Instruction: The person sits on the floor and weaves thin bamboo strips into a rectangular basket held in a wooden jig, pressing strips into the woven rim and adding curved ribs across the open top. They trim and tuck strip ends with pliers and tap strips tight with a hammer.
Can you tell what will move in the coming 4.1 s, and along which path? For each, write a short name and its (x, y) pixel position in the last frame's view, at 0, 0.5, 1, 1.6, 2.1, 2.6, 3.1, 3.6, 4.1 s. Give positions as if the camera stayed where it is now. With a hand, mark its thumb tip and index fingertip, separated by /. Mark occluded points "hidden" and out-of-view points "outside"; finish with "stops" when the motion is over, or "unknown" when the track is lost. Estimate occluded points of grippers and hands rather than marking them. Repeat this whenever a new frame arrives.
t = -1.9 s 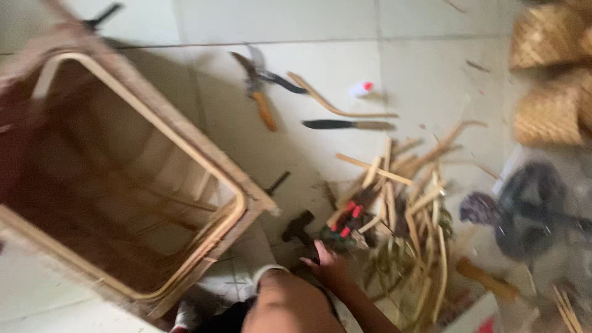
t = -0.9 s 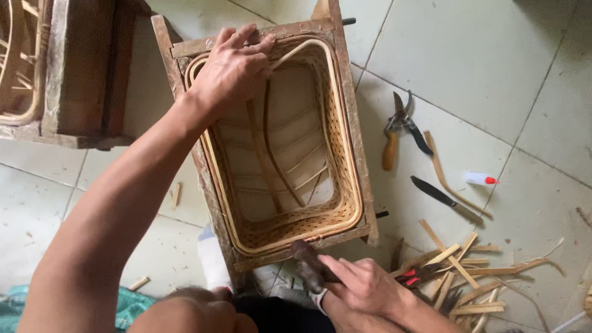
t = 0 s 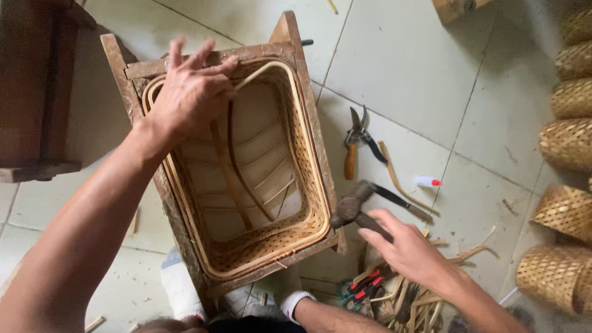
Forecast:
dark ball-peen hammer: (365, 217) (330, 216) (263, 241) (261, 236) (331, 209) (301, 254) (336, 264) (349, 270) (332, 263)
left hand: (229, 91)/(226, 91) (233, 94)/(231, 90) (238, 91)/(231, 89) (235, 92)/(233, 89) (229, 92)/(226, 89) (230, 96)/(223, 92) (228, 93)/(221, 90) (208, 99)/(219, 99) (210, 108)/(222, 93)
right hand: (364, 236)/(367, 224) (332, 227)/(336, 217) (279, 251)/(270, 234) (269, 242)/(263, 221) (341, 216)/(350, 225) (308, 263)/(314, 253) (343, 272)/(342, 253) (342, 275)/(351, 267) (335, 238)/(338, 230)

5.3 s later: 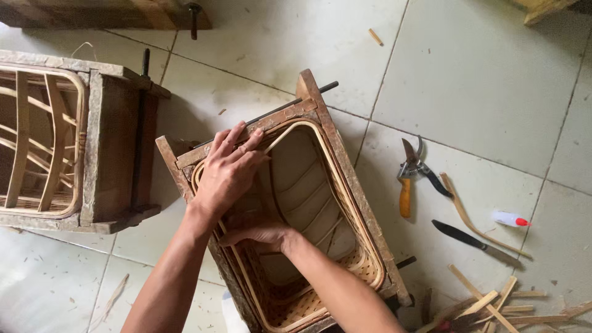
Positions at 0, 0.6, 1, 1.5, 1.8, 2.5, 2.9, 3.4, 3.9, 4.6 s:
left hand: (259, 159)/(261, 153) (258, 154)/(254, 151) (257, 154)/(254, 150) (257, 155)/(256, 151) (258, 153)/(257, 149) (257, 150)/(255, 133) (258, 147)/(257, 132) (258, 142)/(259, 128) (256, 144)/(265, 128) (251, 148)/(262, 133)
right hand: (225, 242)/(216, 228) (221, 239)/(212, 233) (333, 178)/(314, 172) (340, 175)/(324, 163) (336, 178)/(323, 167) (331, 180)/(317, 167) (332, 180)/(318, 166) (344, 172)/(337, 164) (310, 139)/(324, 104) (325, 193)/(363, 149)

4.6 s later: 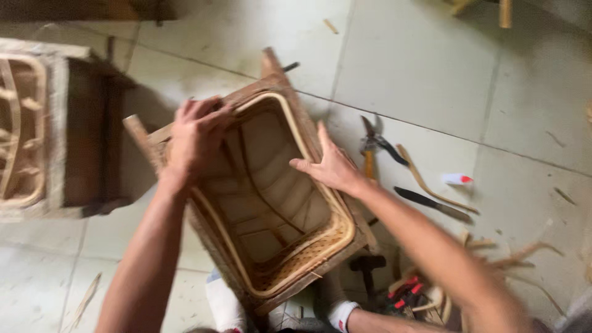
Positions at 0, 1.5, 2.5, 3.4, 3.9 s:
thin curved bamboo strip: (424, 188) (324, 175) (311, 174) (312, 178) (316, 192)
left hand: (222, 124)/(231, 108) (227, 121)/(229, 111) (230, 124)/(231, 92) (224, 130)/(239, 109) (228, 121)/(243, 106)
right hand: (296, 162)/(326, 121) (286, 121)/(283, 101) (264, 134)/(259, 119) (263, 141)/(256, 126) (267, 145)/(265, 124)

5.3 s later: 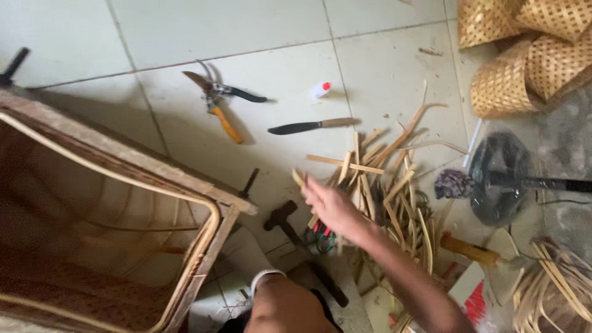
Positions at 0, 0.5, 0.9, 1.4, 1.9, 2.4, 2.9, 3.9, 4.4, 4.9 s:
wooden jig holding a woven basket: (83, 236) (83, 236) (83, 236) (83, 236) (83, 236) (83, 236) (83, 236) (104, 209) (120, 225) (121, 224)
dark ball-peen hammer: (290, 229) (290, 229) (290, 229) (290, 229) (290, 229) (290, 229) (290, 229) (290, 229) (290, 229) (292, 209)
thin curved bamboo strip: (384, 155) (390, 152) (394, 138) (158, 154) (136, 158) (139, 164) (135, 165) (128, 174) stops
right hand: (307, 185)/(301, 165) (384, 142)/(385, 142) (398, 110)/(407, 106) (73, 88)/(36, 41) (22, 109)/(6, 89) (21, 135)/(1, 116) (9, 154)/outside (265, 199)/(254, 166) (251, 152)/(241, 124) (295, 213)/(295, 203)

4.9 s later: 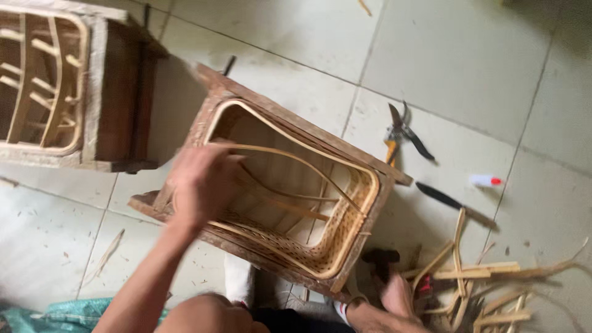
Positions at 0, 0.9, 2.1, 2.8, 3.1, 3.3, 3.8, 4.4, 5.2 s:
wooden jig holding a woven basket: (282, 190) (282, 190) (288, 189) (286, 190) (279, 191) (283, 188) (279, 183) (269, 186) (256, 188)
dark ball-peen hammer: (382, 268) (398, 188) (232, 182) (224, 94) (216, 100) (200, 132) (208, 158) (146, 235) (394, 220)
left hand: (239, 159)/(227, 146) (261, 164)/(254, 150) (203, 190)/(186, 181) (213, 158)/(203, 149) (212, 164)/(189, 139) (203, 193)/(178, 164) (201, 203)/(173, 179) (219, 255)/(223, 265) (267, 274)/(275, 242)
right hand: (377, 272)/(381, 264) (409, 203)/(399, 198) (252, 179)/(228, 186) (247, 104)/(250, 97) (243, 112)/(245, 103) (226, 151)/(225, 133) (248, 182)/(242, 161) (190, 248)/(187, 230) (386, 232)/(383, 228)

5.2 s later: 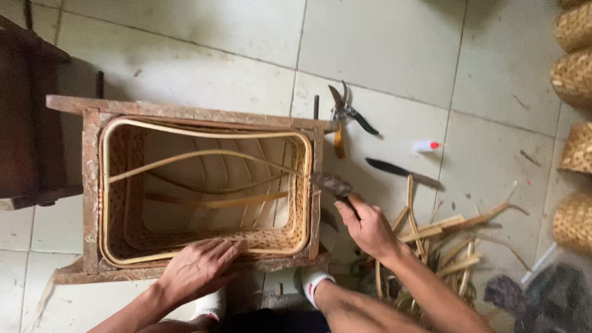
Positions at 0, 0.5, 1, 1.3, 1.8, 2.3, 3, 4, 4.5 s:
dark ball-peen hammer: (340, 194) (342, 196) (339, 209) stops
red and black pliers: hidden hidden hidden (385, 255) (377, 251) (387, 216) (302, 206) (295, 181) (297, 181)
left hand: (233, 274)/(237, 241) (247, 166)/(260, 130) (260, 154)/(245, 124) (264, 148)/(249, 129) (279, 144)/(269, 120) (353, 183)/(354, 161) (293, 148)/(293, 109) (291, 135)/(299, 104) (290, 132)/(301, 101)
right hand: (342, 208)/(339, 204) (337, 207)/(338, 190) (378, 248)/(380, 240) (371, 251)/(385, 262) (391, 248)/(387, 249) (392, 231)/(390, 215) (307, 230)/(295, 209) (293, 200)/(278, 188) (299, 206)/(284, 192)

